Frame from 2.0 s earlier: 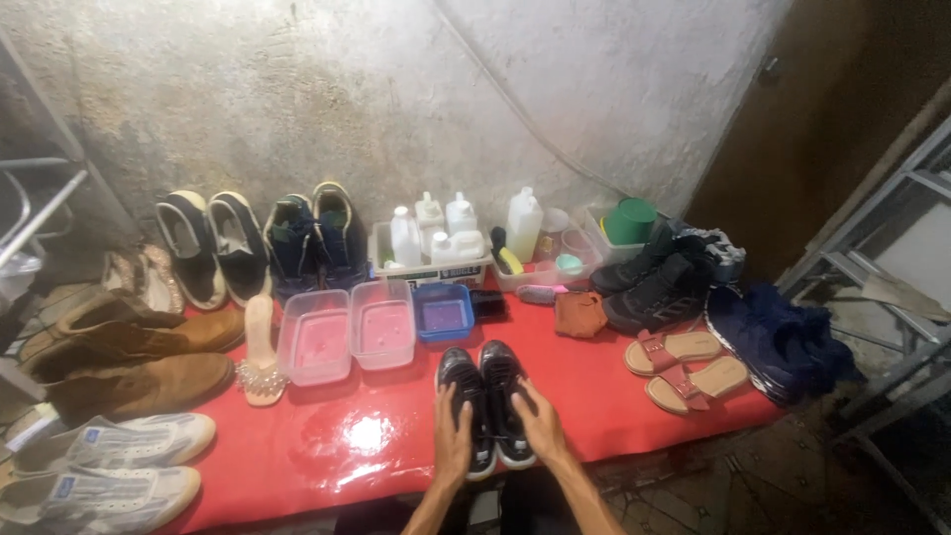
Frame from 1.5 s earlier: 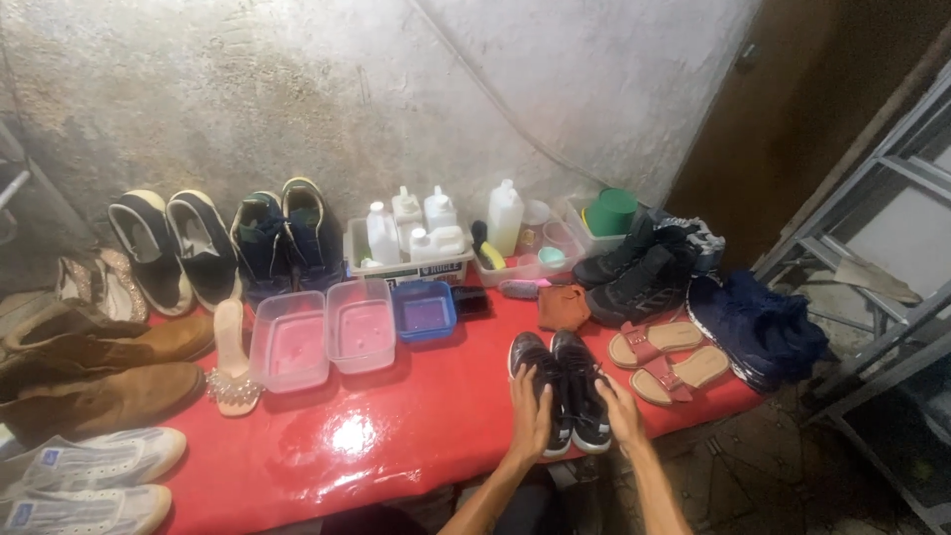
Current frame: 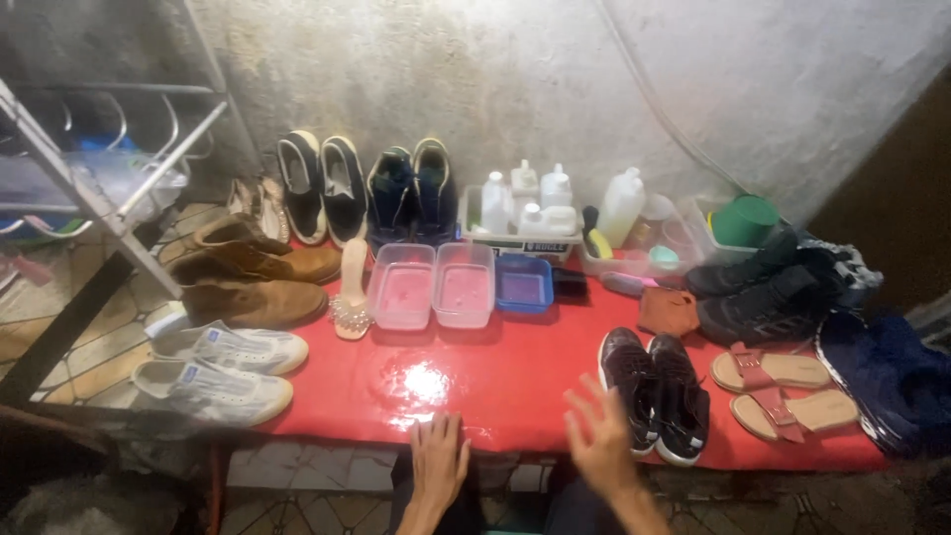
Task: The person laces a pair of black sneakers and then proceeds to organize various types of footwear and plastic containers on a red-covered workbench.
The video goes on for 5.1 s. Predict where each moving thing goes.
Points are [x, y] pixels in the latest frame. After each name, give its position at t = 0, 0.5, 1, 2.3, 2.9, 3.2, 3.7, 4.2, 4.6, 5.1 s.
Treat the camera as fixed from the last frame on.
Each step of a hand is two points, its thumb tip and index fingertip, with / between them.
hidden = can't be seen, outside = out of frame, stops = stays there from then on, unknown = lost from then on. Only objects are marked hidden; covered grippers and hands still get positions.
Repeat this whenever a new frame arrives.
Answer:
dark shoe brush: [571, 291] [571, 291] [571, 291] [571, 291] [571, 291] [571, 291] [571, 291] [572, 289] [571, 309] [569, 317]
left hand: [467, 439]/[459, 414] [464, 436]/[457, 413] [462, 434]/[458, 424] [466, 445]/[459, 421] [460, 461]/[459, 422] [456, 465]/[459, 445] [452, 464]/[463, 454] [457, 466]/[465, 456] [465, 469]/[472, 458] [403, 332]/[402, 315]
right hand: [569, 414]/[566, 393] [532, 450]/[530, 427] [530, 444]/[529, 427] [537, 445]/[534, 428] [658, 385]/[666, 365] [668, 341]/[670, 335] [580, 301]/[594, 282] [572, 310]/[590, 299] [569, 334]/[587, 326] [487, 326]/[484, 308]

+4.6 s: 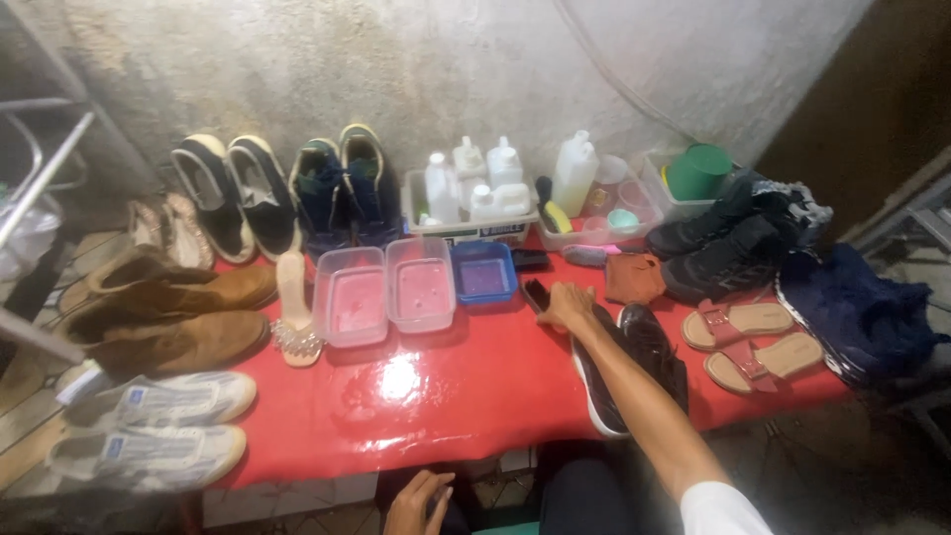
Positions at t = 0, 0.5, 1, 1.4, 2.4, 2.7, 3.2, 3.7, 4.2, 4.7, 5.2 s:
clear plastic container: [352, 296] [352, 296] [353, 297] [354, 324] [365, 382] stops
clear plastic container: [421, 284] [421, 284] [421, 287] [426, 313] [443, 371] stops
blue plastic container: [484, 272] [484, 272] [484, 272] [484, 272] [484, 272] [484, 272] [484, 272] [482, 276] [498, 302] [513, 353] [518, 373]
left hand: [449, 489]/[455, 475] [358, 354]/[354, 335] [365, 336]/[362, 335] [364, 367]/[364, 367] [362, 437]/[351, 425] [330, 406]/[321, 380] [328, 406]/[320, 380] [328, 406]/[318, 378] [328, 408]/[319, 379] stops
right hand: [538, 321]/[556, 309] [450, 329]/[444, 310] [439, 322]/[439, 322] [450, 350]/[451, 354] [466, 415]/[472, 385] [474, 388]/[486, 357] [497, 351]/[495, 341] [492, 306]/[492, 296] [502, 331]/[503, 324] [525, 392]/[523, 387] [529, 414]/[529, 396]

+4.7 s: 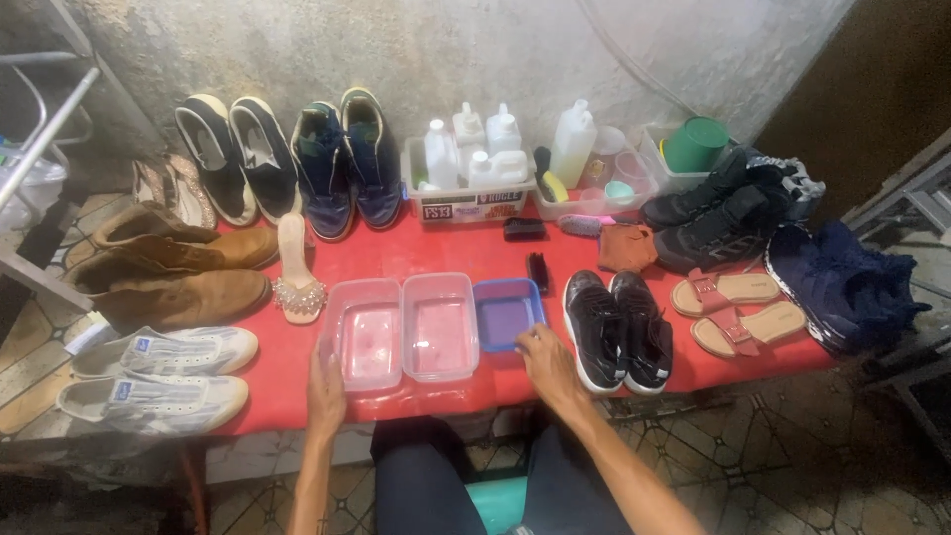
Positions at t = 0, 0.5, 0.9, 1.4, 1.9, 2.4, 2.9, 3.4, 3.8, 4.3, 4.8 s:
blue plastic container: [508, 314] [513, 333] stops
dark shoe brush: [538, 272] [538, 272] [538, 272] [527, 262] [476, 270] [477, 279] stops
black shoe brush: [525, 229] [525, 229] [525, 229] [525, 229] [525, 229] [518, 227] [521, 242] [497, 268] [495, 277] stops
right hand: [519, 349]/[517, 345] [521, 368]/[522, 352] [542, 309]/[544, 310] [523, 267]/[536, 269] [464, 270]/[485, 270] [527, 238]/[527, 220] [527, 249]/[529, 216] [490, 281]/[508, 276] [532, 250]/[551, 242] [593, 265]/[613, 253] [570, 252]/[581, 228]

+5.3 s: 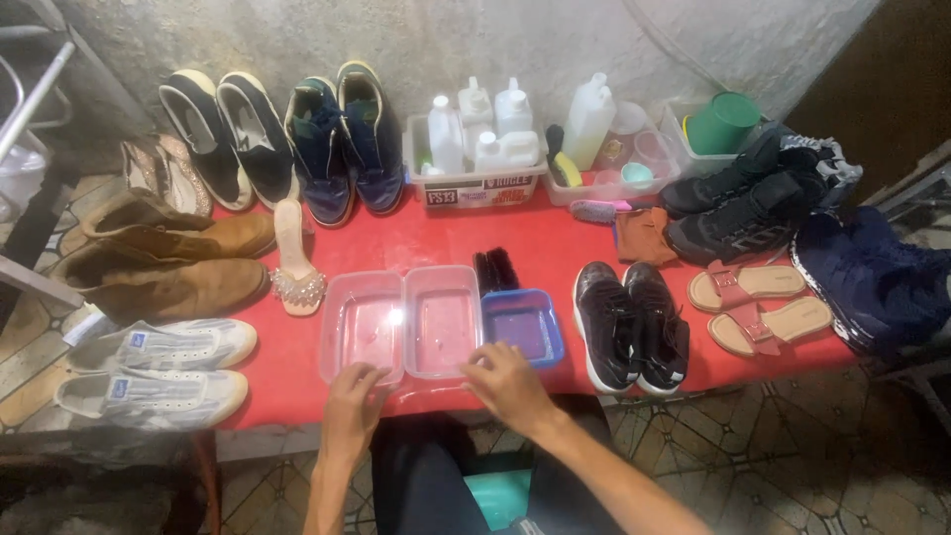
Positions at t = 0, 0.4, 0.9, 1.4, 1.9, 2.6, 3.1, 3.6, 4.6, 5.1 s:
pair of black sneakers: [630, 327] [630, 327] [630, 327] [630, 327] [630, 327] [630, 327] [622, 323] [616, 256] [374, 248] [383, 252]
clear plastic container: [364, 327] [360, 330] [362, 343] [360, 352] stops
clear plastic container: [443, 321] [440, 323] [442, 334] [445, 344] stops
blue plastic container: [523, 327] [523, 327] [523, 327] [523, 327] [517, 328] [520, 350] stops
left hand: [389, 389]/[388, 372] [384, 386]/[386, 380] [376, 401]/[385, 398] [385, 416]/[389, 395] [410, 403]/[412, 397] [406, 410]/[405, 393] [394, 421]/[397, 409] stops
right hand: [462, 381]/[461, 371] [463, 371]/[458, 379] [479, 384]/[463, 393] [476, 392]/[471, 386] [521, 371]/[518, 359] [609, 345]/[613, 331] [624, 346]/[662, 324] [654, 275]/[662, 244] [407, 231]/[392, 215] [417, 239]/[396, 214]

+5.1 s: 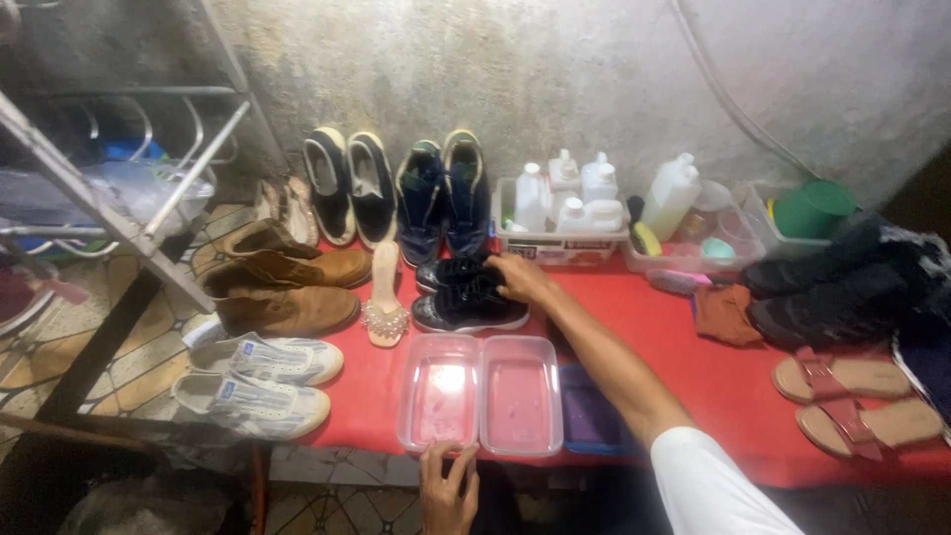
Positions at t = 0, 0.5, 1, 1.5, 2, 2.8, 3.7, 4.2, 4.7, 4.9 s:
blue plastic container: [591, 412] [591, 412] [591, 412] [591, 412] [591, 412] [591, 412] [604, 412] [656, 334] [570, 279] [564, 282]
dark shoe brush: [559, 328] [559, 328] [558, 332] [550, 319] [560, 336] [559, 340] [575, 344] stops
black shoe brush: [580, 328] [580, 328] [576, 328] [568, 324] [560, 321] [558, 326] [574, 327] stops
right hand: [501, 288]/[485, 263] [627, 315]/[625, 314] [557, 320]/[587, 311] [529, 326]/[574, 313] [578, 357]/[572, 316] [581, 357]/[567, 313] [641, 419]/[638, 422] [696, 340]/[692, 342] [600, 275]/[599, 280] [588, 273]/[591, 281]

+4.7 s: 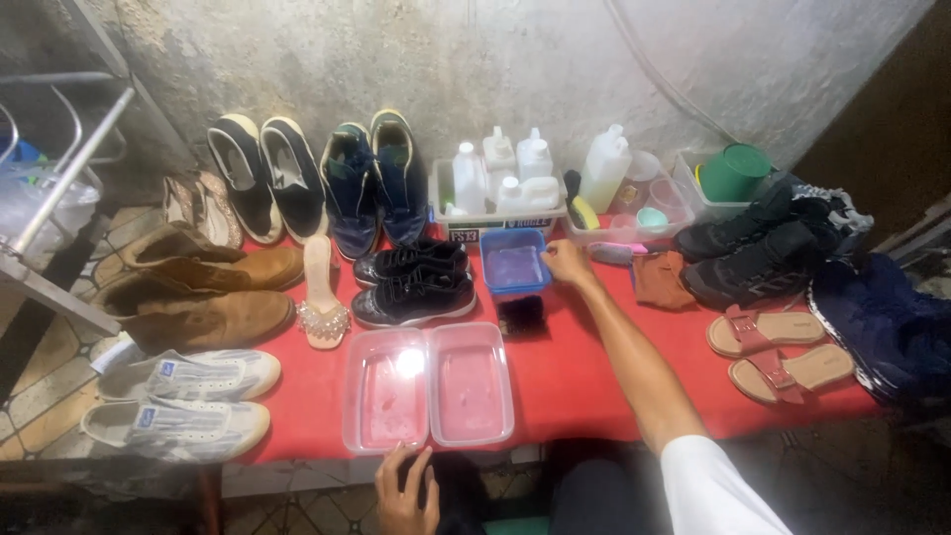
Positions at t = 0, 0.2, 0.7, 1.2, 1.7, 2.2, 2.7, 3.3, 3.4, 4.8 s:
clear plastic container: [386, 391] [386, 391] [386, 391] [386, 391] [386, 387] [379, 382] [367, 369] stops
clear plastic container: [470, 383] [470, 383] [470, 383] [470, 383] [467, 381] [460, 375] [445, 364] stops
left hand: [425, 467]/[428, 450] [425, 464]/[429, 448] [429, 463]/[430, 445] [424, 462]/[424, 446] [352, 416]/[336, 396] [337, 409]/[343, 395] [323, 396]/[325, 382] [468, 488]/[470, 481] [481, 495]/[480, 478] [481, 503]/[477, 495]
right hand: [543, 253]/[543, 258] [531, 253]/[535, 260] [529, 337]/[540, 295] [523, 336]/[546, 298] [499, 400]/[508, 368] [498, 396]/[501, 362] [482, 384]/[484, 347] [552, 468]/[550, 465] [553, 485]/[553, 475] [536, 488]/[545, 492]

